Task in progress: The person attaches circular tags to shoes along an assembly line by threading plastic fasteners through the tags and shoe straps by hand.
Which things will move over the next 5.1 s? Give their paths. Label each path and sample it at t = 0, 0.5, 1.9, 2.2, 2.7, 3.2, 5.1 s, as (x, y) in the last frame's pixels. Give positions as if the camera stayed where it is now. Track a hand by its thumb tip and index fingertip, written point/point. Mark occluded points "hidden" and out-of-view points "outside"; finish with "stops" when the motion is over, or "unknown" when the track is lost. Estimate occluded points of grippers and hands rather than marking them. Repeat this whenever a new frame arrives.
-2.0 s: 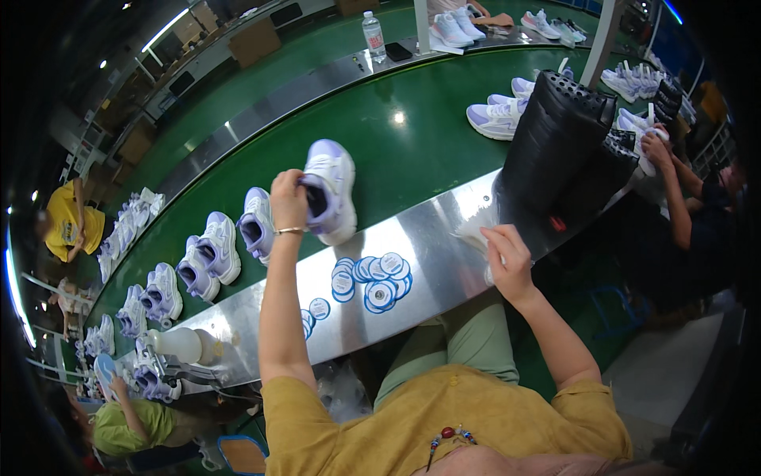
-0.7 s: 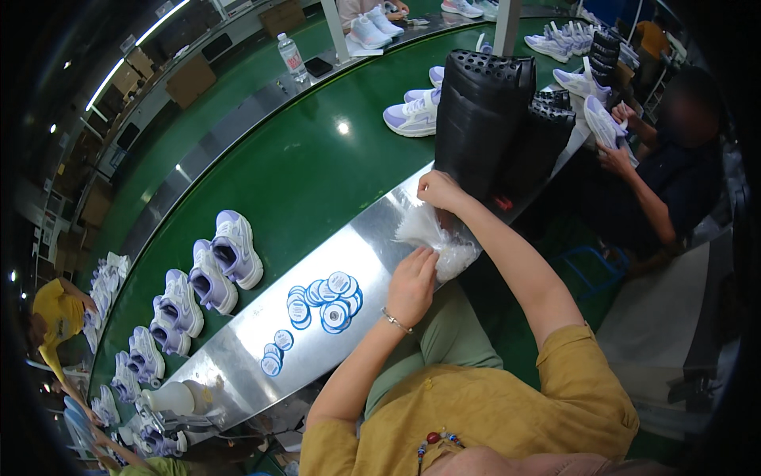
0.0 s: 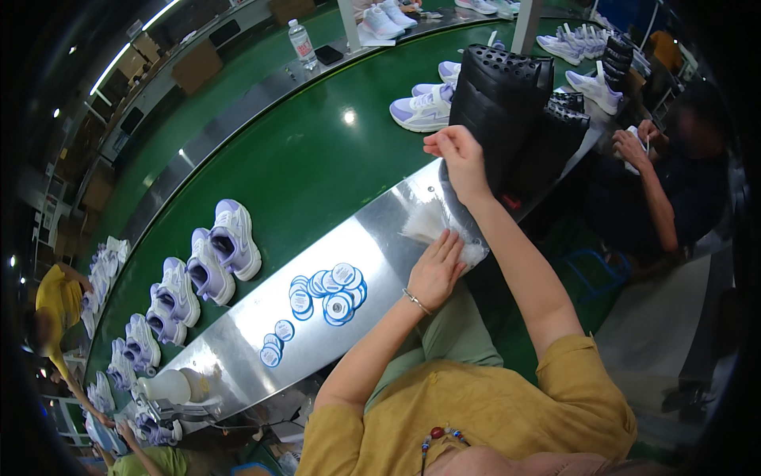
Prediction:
white and purple sneaker: (422, 113) (422, 113) (422, 113) (422, 113) (422, 113) (422, 113) (349, 144)
round blue and white tag: hidden (324, 267) (394, 244) (391, 256) (398, 264) (390, 275) (430, 270)
thin clear plastic fastener: (427, 149) (417, 217) (399, 245) (400, 252) (401, 265) (405, 280) (433, 268)
left hand: (461, 263)/(460, 242) (348, 269)/(333, 257) (393, 255)/(391, 253) (392, 261)/(389, 262) (396, 276)/(393, 275) (396, 278)/(394, 281) (391, 144)/(385, 129)
right hand: (440, 135)/(434, 136) (422, 216)/(422, 216) (406, 246)/(408, 243) (402, 254)/(406, 253) (409, 282)/(414, 277) (415, 283)/(416, 280) (436, 273)/(436, 273)

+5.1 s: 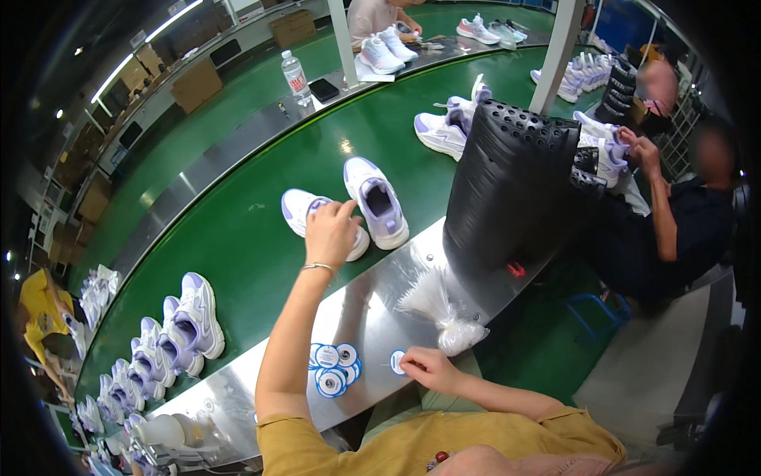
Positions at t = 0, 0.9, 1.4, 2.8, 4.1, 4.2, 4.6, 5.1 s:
white and purple sneaker: (319, 221) (326, 223) (326, 223) (320, 229) (308, 233) stops
black plastic-wrapped bundle: (509, 190) (528, 176) (544, 183) (550, 169) stops
round blue and white tag: (400, 362) (540, 244) (535, 254) (388, 250) (329, 262) (335, 264) (332, 270) (328, 277)
thin clear plastic fastener: (403, 359) (549, 234) (541, 250) (364, 241) (323, 251) (326, 248) (326, 251) (317, 249)
left hand: (365, 222)/(359, 203) (464, 216)/(469, 188) (476, 217)/(483, 185) (331, 249)/(332, 242) (317, 259)/(319, 256) (325, 256)/(327, 253) (323, 257)/(325, 254) (322, 262)/(315, 243)
right hand: (406, 366)/(406, 365) (542, 247)/(539, 246) (541, 255)/(539, 254) (384, 243)/(383, 241) (333, 250)/(332, 247) (330, 249)/(331, 247) (330, 249)/(327, 248) (324, 254)/(315, 241)

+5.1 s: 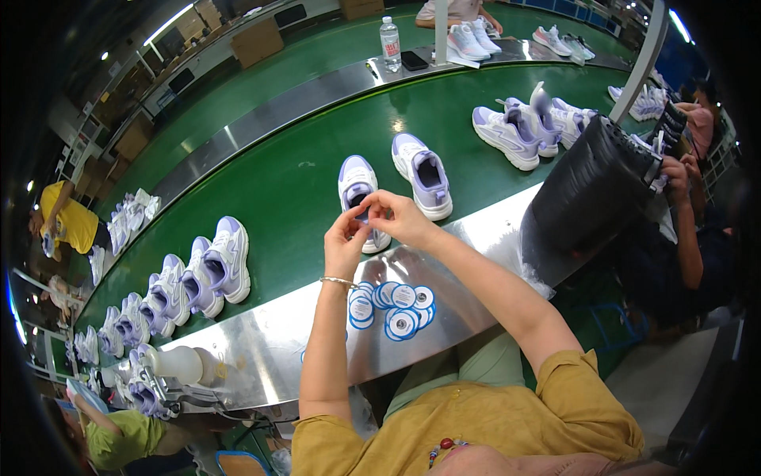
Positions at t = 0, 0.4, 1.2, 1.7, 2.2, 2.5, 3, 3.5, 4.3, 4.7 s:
thin clear plastic fastener: hidden hidden hidden (499, 226) (544, 187) (546, 229) hidden hidden hidden (490, 245)
left hand: (367, 228)/(363, 209) (368, 229)/(363, 208) (344, 244)/(343, 238) (525, 285)/(531, 268) (533, 289)/(533, 268) (480, 294)/(482, 281) (445, 301)/(423, 282) (459, 279)/(437, 260) (472, 243)/(464, 234) (485, 254)/(485, 248)
right hand: (371, 220)/(365, 206) (373, 225)/(360, 210) (516, 199)/(514, 197) (506, 222)/(507, 217) (548, 188)/(549, 189) (548, 227)/(552, 219) (456, 272)/(459, 267) (466, 267)/(473, 257) (495, 255)/(499, 245) (499, 249)/(497, 242)

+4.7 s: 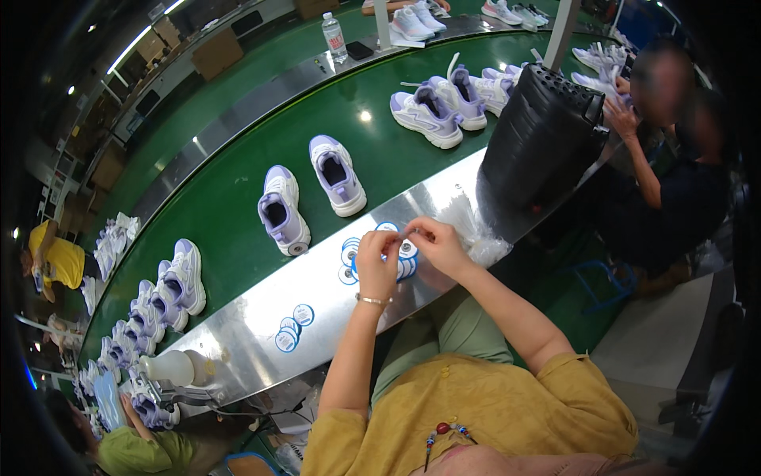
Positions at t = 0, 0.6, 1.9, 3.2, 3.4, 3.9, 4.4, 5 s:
round blue and white tag: (394, 242) (410, 242) (436, 220) (444, 177) (446, 180) hidden hidden hidden
thin clear plastic fastener: (403, 236) (425, 248) (430, 214) (430, 145) (422, 147) (420, 147) (424, 133) (419, 138)
left hand: (398, 245)/(397, 239) (407, 254)/(405, 250) (429, 216)/(429, 223) (415, 154)/(415, 151) (415, 151)/(415, 151) (414, 150)/(415, 151) (414, 139)/(415, 140) (417, 143)/(418, 146)
right hand: (413, 238)/(411, 231) (434, 249)/(437, 249) (443, 224)/(440, 218) (439, 148)/(439, 150) (431, 149)/(430, 150) (428, 148)/(429, 149) (435, 136)/(431, 134) (423, 137)/(422, 139)

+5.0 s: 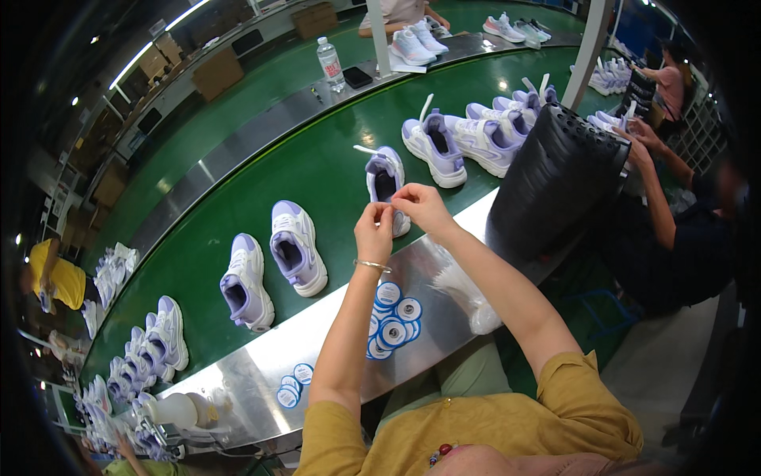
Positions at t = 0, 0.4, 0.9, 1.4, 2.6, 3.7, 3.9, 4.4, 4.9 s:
white and purple sneaker: (386, 183) (386, 183) (386, 183) (386, 183) (390, 197) (444, 260) (444, 263) (449, 258) (452, 256)
round blue and white tag: hidden (389, 226) (391, 223) hidden (412, 257) (447, 332) (476, 336) (467, 331) (480, 333)
left hand: (388, 208)/(390, 210) (385, 213)/(384, 203) (387, 216)/(385, 203) (384, 218)/(382, 205) (376, 222)/(357, 216) (444, 284)/(411, 260) (444, 284)/(410, 256) (441, 278)/(417, 254) (450, 287)/(429, 257)
right hand: (394, 203)/(393, 203) (390, 207)/(388, 206) (389, 215)/(388, 212) (390, 225)/(388, 218) (404, 226)/(408, 221) (462, 306)/(463, 294) (473, 262)/(475, 250) (475, 262)/(468, 261) (513, 260)/(510, 243)

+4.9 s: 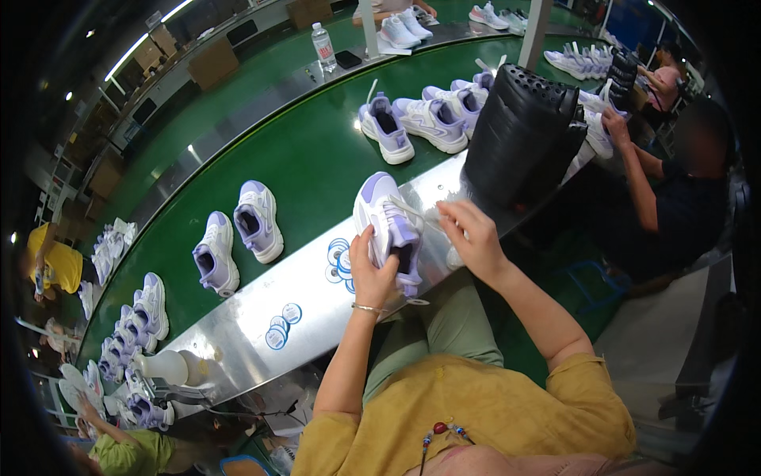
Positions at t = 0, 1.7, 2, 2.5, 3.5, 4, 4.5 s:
white and purple sneaker: (388, 227) (330, 180) (303, 193) (310, 184) stops
white and purple sneaker: (385, 129) (385, 129) (381, 128) (422, 193) (445, 225) (454, 222) (434, 227)
round blue and white tag: (417, 302) (344, 263) (323, 227) (330, 208) stops
left hand: (390, 258)/(371, 230) (326, 200)/(313, 197) (294, 198)/(293, 204) (401, 221)/(385, 206) (444, 236)/(418, 212) (448, 230)/(453, 214) (393, 239)/(394, 229)
right hand: (440, 230)/(435, 213) (430, 165)/(420, 156) (397, 148)/(393, 139) (455, 244)/(449, 226) (452, 237)/(444, 231) (470, 184)/(461, 176) (449, 215)/(443, 210)

